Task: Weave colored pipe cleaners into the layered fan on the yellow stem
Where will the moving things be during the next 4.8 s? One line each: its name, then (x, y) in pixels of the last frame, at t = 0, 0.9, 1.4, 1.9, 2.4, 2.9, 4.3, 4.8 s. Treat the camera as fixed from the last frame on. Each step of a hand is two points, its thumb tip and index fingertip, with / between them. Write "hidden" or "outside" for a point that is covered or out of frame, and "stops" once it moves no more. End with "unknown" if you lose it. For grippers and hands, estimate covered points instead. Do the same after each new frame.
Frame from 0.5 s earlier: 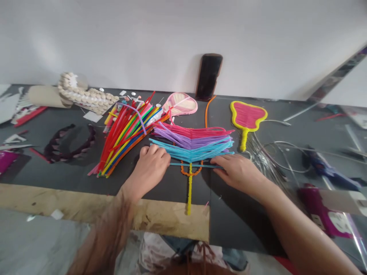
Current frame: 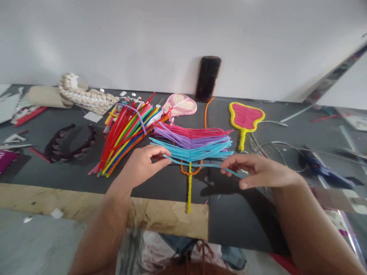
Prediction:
light blue pipe cleaner: (199, 165) (193, 162) (195, 162) (194, 163) (194, 160) (192, 161) stops
left hand: (171, 159)/(169, 157) (174, 155)/(177, 156) (179, 164)/(181, 165) (182, 158)/(184, 159) (185, 162)/(185, 160) stops
right hand: (241, 185)/(222, 168) (211, 156)/(207, 158) (212, 155)/(212, 158) (208, 162)/(205, 160) (204, 157)/(202, 161) (202, 163)/(198, 162) (194, 159)/(196, 165) (194, 159)/(195, 164)

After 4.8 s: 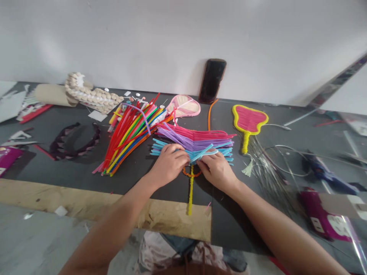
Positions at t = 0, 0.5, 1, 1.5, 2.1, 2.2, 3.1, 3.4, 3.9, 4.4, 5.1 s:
right hand: (198, 160)/(198, 165) (199, 160)/(200, 167) (198, 160)/(198, 164) (197, 161)/(196, 164) (196, 159)/(195, 162) (197, 159)/(195, 162) (196, 162)/(197, 164) (196, 161)/(196, 162) (195, 160)/(195, 162) (195, 160)/(195, 163) (201, 155)/(197, 156)

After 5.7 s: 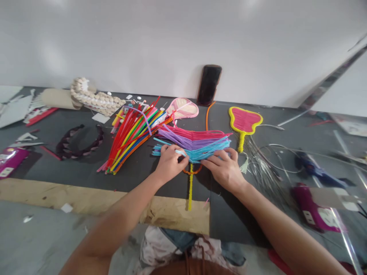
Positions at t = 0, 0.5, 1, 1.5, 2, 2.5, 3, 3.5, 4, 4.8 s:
left hand: (186, 156)/(186, 159) (180, 155)/(179, 159) (173, 150)/(166, 128) (196, 175)/(205, 174) (190, 176)/(196, 169) (180, 171)/(191, 164) (179, 170)/(190, 164) (184, 171)/(192, 165) stops
right hand: (208, 162)/(201, 162) (205, 166)/(195, 165) (204, 167)/(195, 165) (203, 167)/(194, 165) (203, 166)/(195, 164) (204, 159)/(197, 159) stops

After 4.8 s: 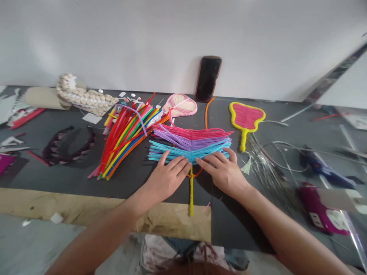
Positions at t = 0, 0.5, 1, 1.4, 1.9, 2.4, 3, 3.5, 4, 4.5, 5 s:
left hand: (183, 173)/(191, 167) (185, 174)/(190, 168) (182, 163)/(183, 165) (183, 161)/(182, 165) (181, 161)/(180, 167) (189, 172)/(190, 173) (191, 177)/(193, 175) (191, 177)/(193, 174) (192, 177)/(193, 175) (189, 173)/(193, 171) (187, 169)/(191, 165)
right hand: (209, 166)/(198, 161) (207, 168)/(197, 165) (207, 168)/(196, 164) (200, 174)/(191, 171) (201, 174)/(190, 171) (204, 172)/(193, 169) (201, 171)/(192, 167) (202, 168)/(194, 167) (201, 169)/(193, 165) (204, 169)/(194, 163) (204, 169)/(194, 163)

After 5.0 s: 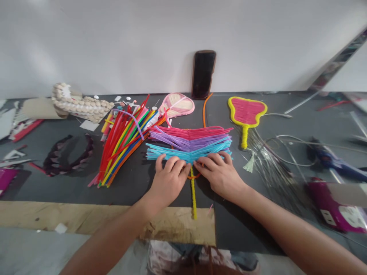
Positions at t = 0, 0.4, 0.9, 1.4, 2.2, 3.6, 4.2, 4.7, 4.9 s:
left hand: (187, 171)/(191, 167) (179, 171)/(192, 167) (179, 172)/(191, 166) (141, 157)/(144, 148) unknown
right hand: (205, 170)/(194, 164) (206, 169)/(193, 162) (206, 168)/(193, 162) (215, 173)/(205, 172) (217, 173)/(204, 172) (213, 176)/(203, 176) stops

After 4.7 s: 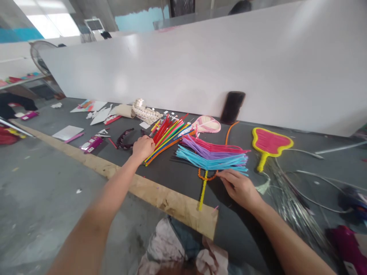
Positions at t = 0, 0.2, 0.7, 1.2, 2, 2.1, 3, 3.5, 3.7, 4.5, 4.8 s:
green pipe cleaner: hidden hidden hidden hidden hidden hidden (169, 135) (166, 137) (162, 140) (141, 105) (203, 146)
left hand: (153, 143)/(153, 147) (151, 140)/(152, 142) (161, 144)/(161, 144) (163, 141)/(163, 144) (154, 138)/(154, 138) (153, 137)/(152, 139) (165, 151)/(168, 148) (167, 154)/(169, 148) (159, 142)/(162, 141) (145, 114)/(148, 115) (192, 146)/(190, 148)

